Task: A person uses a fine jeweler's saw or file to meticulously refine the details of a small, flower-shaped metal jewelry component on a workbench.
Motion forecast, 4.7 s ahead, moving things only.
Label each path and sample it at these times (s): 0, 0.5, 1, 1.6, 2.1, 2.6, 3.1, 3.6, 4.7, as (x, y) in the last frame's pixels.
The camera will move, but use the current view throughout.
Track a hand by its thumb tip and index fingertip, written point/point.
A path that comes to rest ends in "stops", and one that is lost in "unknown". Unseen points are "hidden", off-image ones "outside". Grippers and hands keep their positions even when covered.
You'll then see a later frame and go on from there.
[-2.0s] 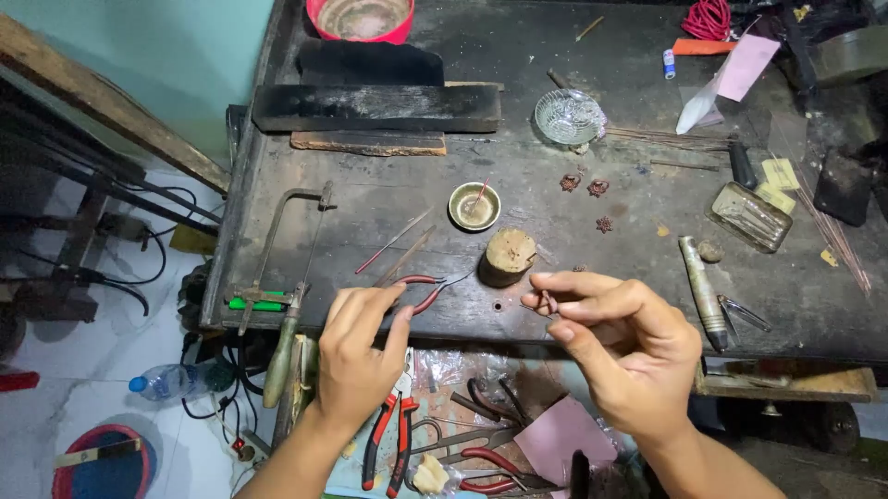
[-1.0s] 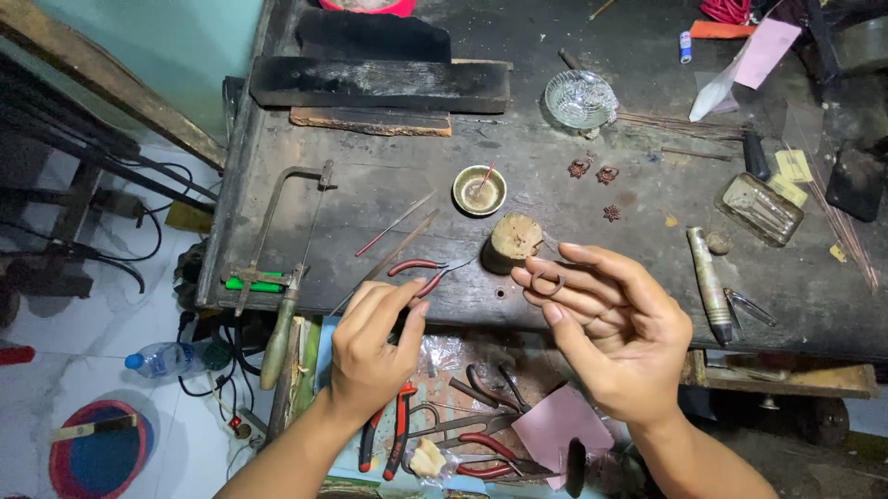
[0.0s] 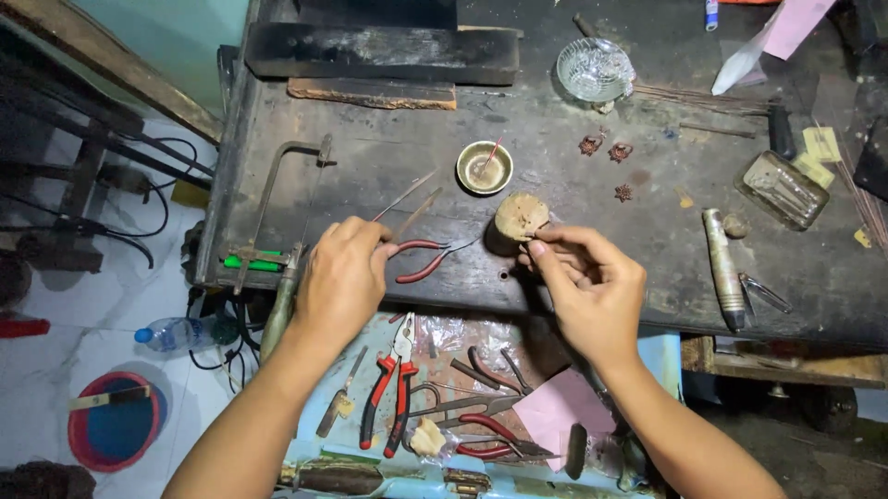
flat metal hand file: (405, 226) (388, 237) (506, 252) (481, 231) (410, 225) (447, 250) (474, 252) stops
small copper wire ring: (529, 245) (523, 246) (521, 248) (525, 253) (561, 275) stops
copper filigree flower piece: hidden hidden hidden (598, 243) (598, 243) (593, 242) (596, 270) (587, 275) (575, 271)
left hand: (390, 250)/(386, 241) (343, 278)/(353, 261) (462, 308)/(478, 277) (461, 261)/(474, 231) (384, 264)/(388, 240) (422, 286)/(430, 259) (449, 299)/(459, 276) (456, 301)/(464, 276) (460, 300)/(465, 276)
right hand: (538, 244)/(543, 229) (533, 240)/(536, 235) (532, 241)/(532, 241) (532, 247)/(534, 243) (602, 264)/(589, 253) (594, 262)/(608, 236) (596, 285)/(612, 263) (581, 302)/(609, 268) (570, 293)/(596, 267)

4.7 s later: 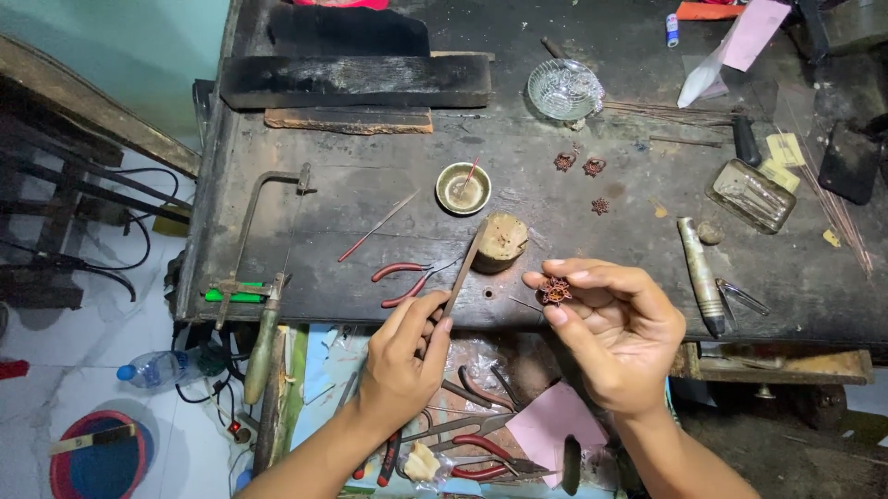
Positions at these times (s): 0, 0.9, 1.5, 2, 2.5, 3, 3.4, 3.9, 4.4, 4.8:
flat metal hand file: (461, 277) (463, 272) (462, 272) (463, 274) (462, 273) (462, 273) (463, 276) (475, 291) (486, 294) (493, 290)
copper filigree flower piece: (555, 291) (546, 302) (544, 302) (544, 309) (545, 311) (547, 307) (536, 290) (516, 260) (517, 254) (519, 253)
left hand: (446, 324)/(450, 299) (447, 324)/(451, 299) (446, 324)/(450, 299) (447, 324)/(451, 299) (446, 324)/(450, 298) (446, 324)/(450, 297) (448, 326)/(451, 298) (461, 356)/(462, 322) (470, 359)/(477, 322) (475, 353)/(483, 319)
right hand: (552, 313)/(574, 287) (540, 317)/(575, 305) (537, 319)/(571, 299) (526, 324)/(567, 316) (526, 322)/(573, 320) (524, 321)/(574, 316) (516, 296)/(549, 285) (515, 272)/(528, 259) (518, 259)/(530, 260) (518, 259)/(526, 256)

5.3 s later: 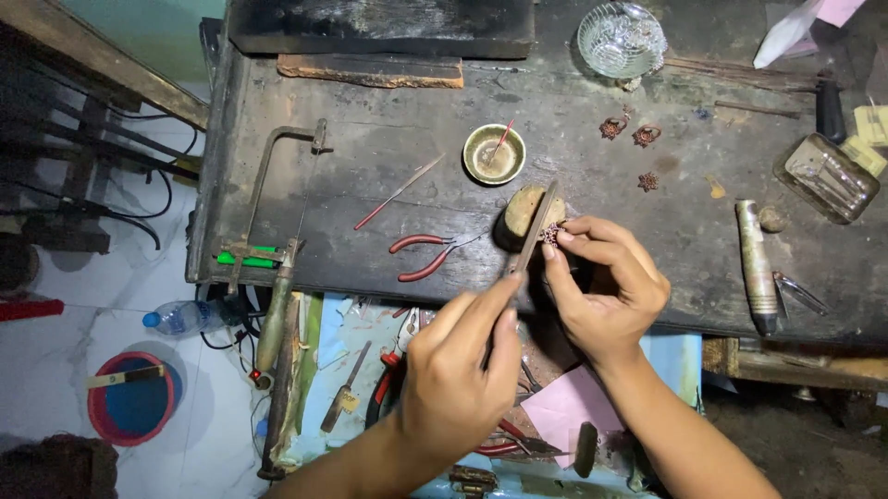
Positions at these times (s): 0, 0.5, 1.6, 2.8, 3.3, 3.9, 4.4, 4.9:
flat metal hand file: (529, 245) (527, 271) (532, 259) (552, 221) (550, 215) (534, 254) (536, 254) (501, 237)
left hand: (507, 313)/(516, 277) (504, 337)/(517, 298) (511, 317)/(517, 283) (523, 281)/(534, 251) (522, 279)/(533, 248) (510, 316)/(518, 283) (513, 313)/(521, 283) (481, 297)/(486, 267)

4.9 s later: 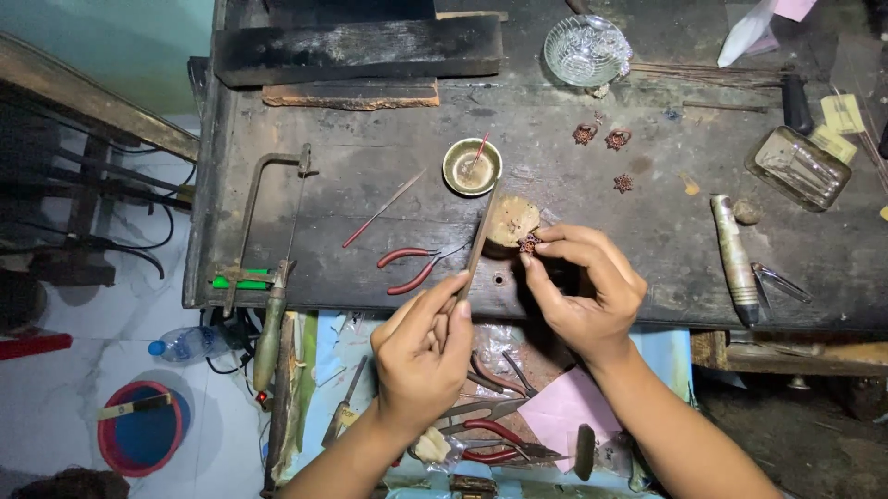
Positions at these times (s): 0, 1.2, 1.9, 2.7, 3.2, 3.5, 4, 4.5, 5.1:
flat metal hand file: (477, 245) (495, 268) (496, 283) (498, 263) (513, 234) (501, 274) (503, 275) (505, 270) (507, 265)
left hand: (462, 305)/(465, 276) (477, 340)/(481, 304) (476, 349)/(482, 314) (483, 326)/(486, 292) (496, 284)/(507, 257) (484, 335)/(487, 303) (483, 335)/(488, 305) (487, 331)/(490, 298) (492, 324)/(495, 292)

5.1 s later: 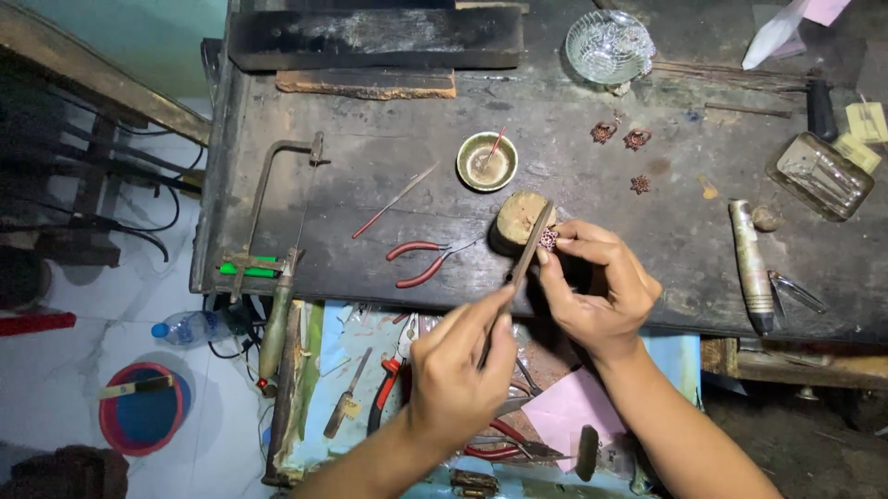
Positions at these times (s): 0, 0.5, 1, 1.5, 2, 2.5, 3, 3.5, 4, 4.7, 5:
flat metal hand file: (523, 261) (521, 268) (522, 263) (520, 262) (468, 304) (503, 406) (487, 405) stops
small copper wire ring: hidden hidden hidden hidden hidden hidden hidden hidden (587, 314) (520, 294) (525, 292)
copper filigree flower piece: (548, 238) (548, 238) (548, 240) (547, 238) (551, 246) (586, 278) (597, 279) (614, 253) (614, 250) (554, 285) (555, 290)
left hand: (505, 320)/(510, 288) (498, 330)/(510, 303) (503, 320)/(509, 293) (505, 318)/(511, 288) (455, 353)/(457, 319) (507, 385)/(504, 378) (533, 300)/(541, 279) (566, 288)/(573, 290) (575, 327)/(580, 311) (510, 308)/(518, 306) (508, 316)/(520, 311)
right hand: (546, 248)/(565, 248) (545, 244)/(559, 250) (546, 248)/(564, 247) (547, 247)/(565, 246) (550, 257)/(571, 256) (583, 294)/(632, 273) (591, 294)/(650, 266) (603, 271)/(663, 252) (606, 271)/(678, 230) (547, 308)/(580, 281) (548, 310)/(584, 284)

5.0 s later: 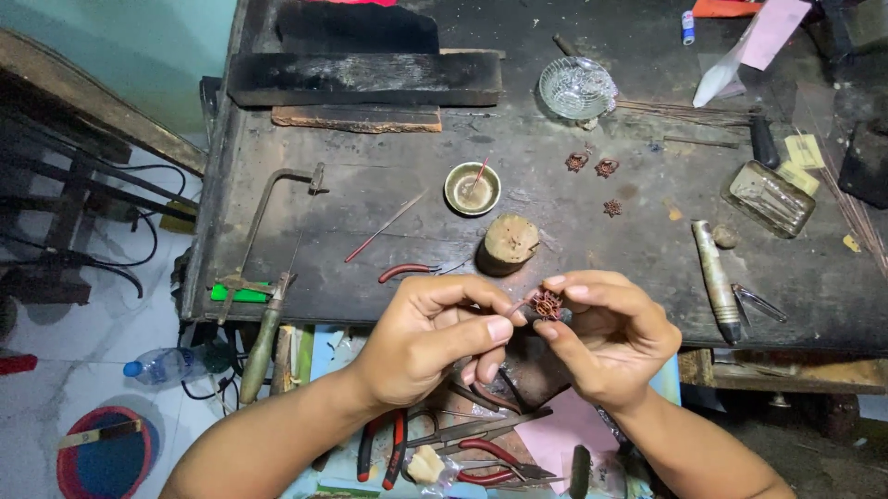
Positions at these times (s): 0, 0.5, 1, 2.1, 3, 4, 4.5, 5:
copper filigree flower piece: (547, 304) (541, 302) (536, 304) (534, 304) (526, 307) (522, 303) (523, 305) (538, 296)
left hand: (506, 327)/(516, 323) (500, 312)/(512, 312) (499, 303)/(515, 309) (503, 295)/(520, 303) (502, 297)/(516, 309) (500, 292)/(512, 306) (502, 292)/(512, 306) (505, 283)/(521, 293)
right hand: (541, 323)/(573, 297) (538, 317)/(557, 299) (537, 317)/(552, 300) (530, 317)/(545, 298) (523, 312)/(535, 302) (518, 306)/(528, 299) (519, 312)/(533, 301) (533, 305)/(552, 286)

